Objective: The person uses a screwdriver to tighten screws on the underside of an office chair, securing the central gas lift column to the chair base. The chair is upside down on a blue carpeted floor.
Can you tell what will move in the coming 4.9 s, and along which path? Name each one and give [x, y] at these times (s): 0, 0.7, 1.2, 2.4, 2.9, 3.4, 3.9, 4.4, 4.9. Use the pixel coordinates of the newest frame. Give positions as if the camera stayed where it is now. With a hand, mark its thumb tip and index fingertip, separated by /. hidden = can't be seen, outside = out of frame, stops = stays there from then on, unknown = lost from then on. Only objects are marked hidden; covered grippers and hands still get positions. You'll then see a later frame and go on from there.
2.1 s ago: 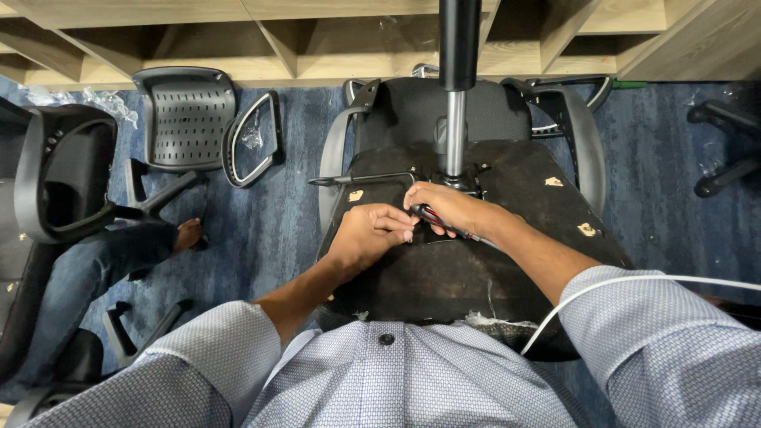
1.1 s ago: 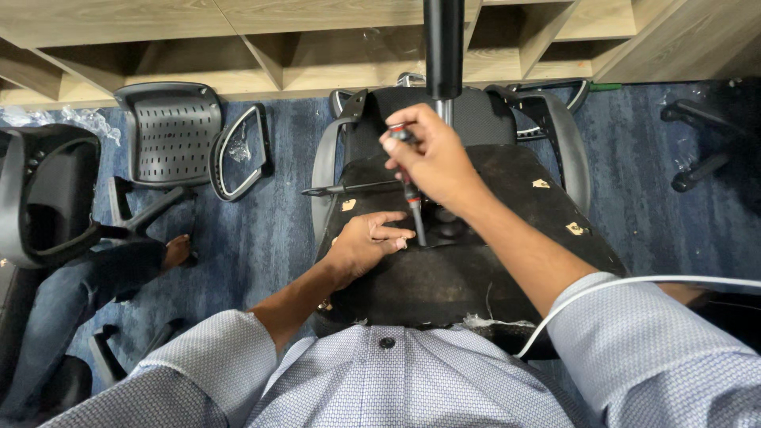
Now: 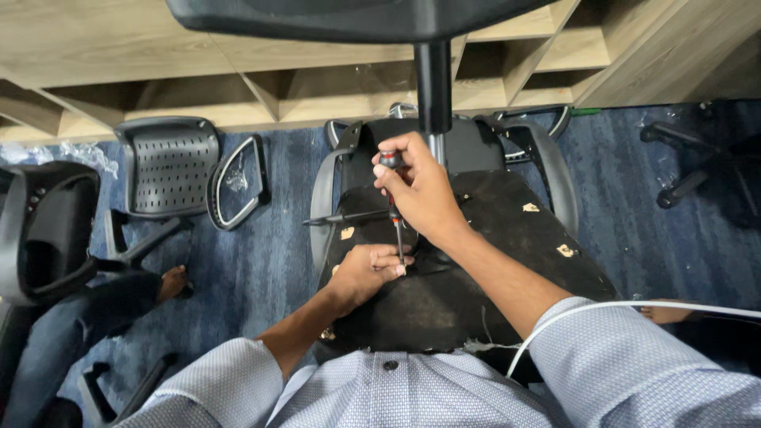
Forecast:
black and red screwdriver: [395, 209] [398, 210] [399, 209] [401, 207] [403, 206] [399, 208] [389, 206] [396, 217] [421, 211]
right hand: [378, 170]/[383, 151] [381, 168]/[386, 152] [381, 169]/[386, 151] [394, 162]/[400, 147] [395, 161]/[403, 147] [382, 167]/[388, 147] [377, 178]/[375, 153] [376, 178]/[374, 152] [409, 226]/[409, 222]

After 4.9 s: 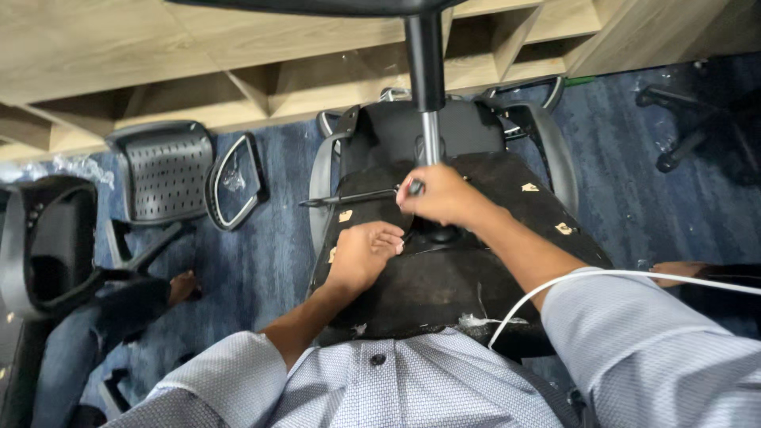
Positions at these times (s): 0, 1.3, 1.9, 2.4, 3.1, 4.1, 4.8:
black and red screwdriver: [417, 190] [412, 222] [414, 220] [414, 219] [417, 225] [435, 195] [429, 184]
left hand: [393, 247]/[398, 235] [399, 237]/[400, 237] [397, 237]/[398, 237] [402, 237]/[402, 233] [411, 246]/[413, 239] [419, 242]/[420, 227] [415, 245]/[414, 225]
right hand: [406, 206]/[406, 202] [406, 243]/[407, 234] [407, 241]/[408, 236] [410, 241]/[408, 236] [414, 246]/[411, 236] [410, 155]/[420, 133] [414, 145]/[426, 122]

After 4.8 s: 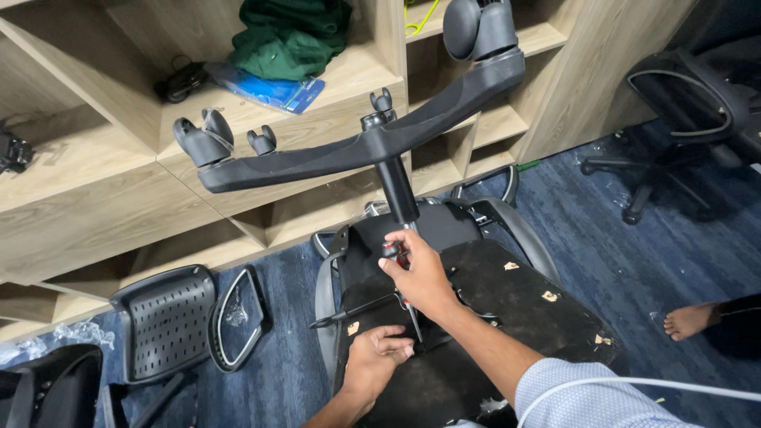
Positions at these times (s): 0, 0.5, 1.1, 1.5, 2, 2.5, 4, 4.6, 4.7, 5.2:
black and red screwdriver: [404, 294] [400, 284] [394, 292] [399, 288] [396, 291] [392, 292] stops
left hand: [409, 353]/[404, 331] [413, 351]/[408, 331] [413, 349]/[414, 336] [414, 351]/[413, 336] [413, 351]/[411, 337] [412, 352]/[410, 339] [412, 348]/[407, 341] [411, 349]/[411, 340] [412, 351]/[414, 343] [409, 354]/[404, 344]
right hand: [382, 262]/[388, 240] [380, 254]/[387, 232] [373, 259]/[379, 237] [377, 257]/[382, 233] [374, 259]/[380, 238] [367, 264]/[369, 242] [371, 263]/[363, 245] [363, 268]/[364, 244] stops

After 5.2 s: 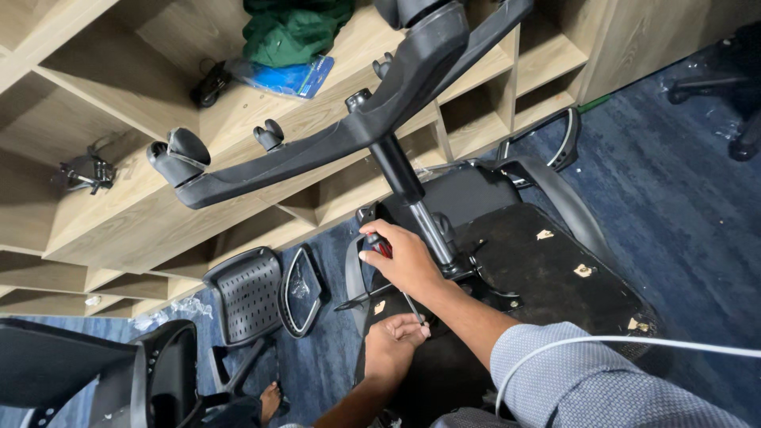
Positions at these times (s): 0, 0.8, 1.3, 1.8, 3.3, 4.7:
right hand: [364, 255]/[364, 231] [380, 246]/[382, 225] [381, 242]/[384, 220] [380, 234]/[380, 220] [370, 238]/[371, 227] [377, 237]/[378, 224]

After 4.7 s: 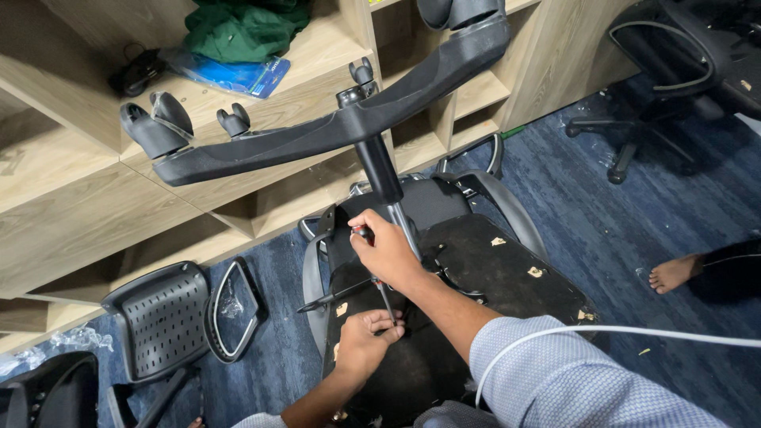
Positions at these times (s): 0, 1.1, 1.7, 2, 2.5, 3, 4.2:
right hand: [352, 237]/[352, 224] [330, 250]/[335, 236] [333, 244]/[336, 237] [335, 249]/[340, 236] [338, 249]/[346, 231] [340, 241]/[351, 233] [349, 240]/[354, 226]

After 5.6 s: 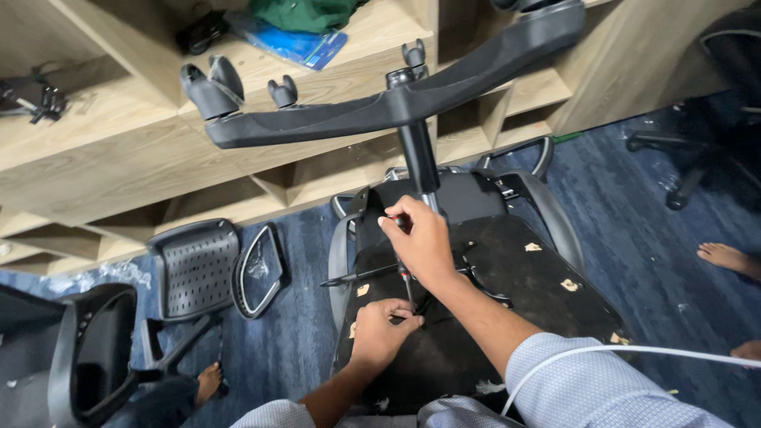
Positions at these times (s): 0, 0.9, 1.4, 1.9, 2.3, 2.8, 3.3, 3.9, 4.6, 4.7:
left hand: [419, 321]/[411, 311] [425, 319]/[418, 311] [422, 312]/[414, 306] [427, 315]/[422, 313] [427, 313]/[422, 302] [432, 308]/[420, 305] [429, 317]/[418, 311] stops
right hand: [383, 219]/[392, 214] [377, 221]/[375, 215] [376, 219]/[375, 214] [368, 230]/[368, 224] [376, 230]/[370, 218] [381, 225]/[374, 210] [386, 221]/[383, 212] [383, 220]/[384, 213] [369, 232]/[370, 220] [370, 225]/[369, 215]

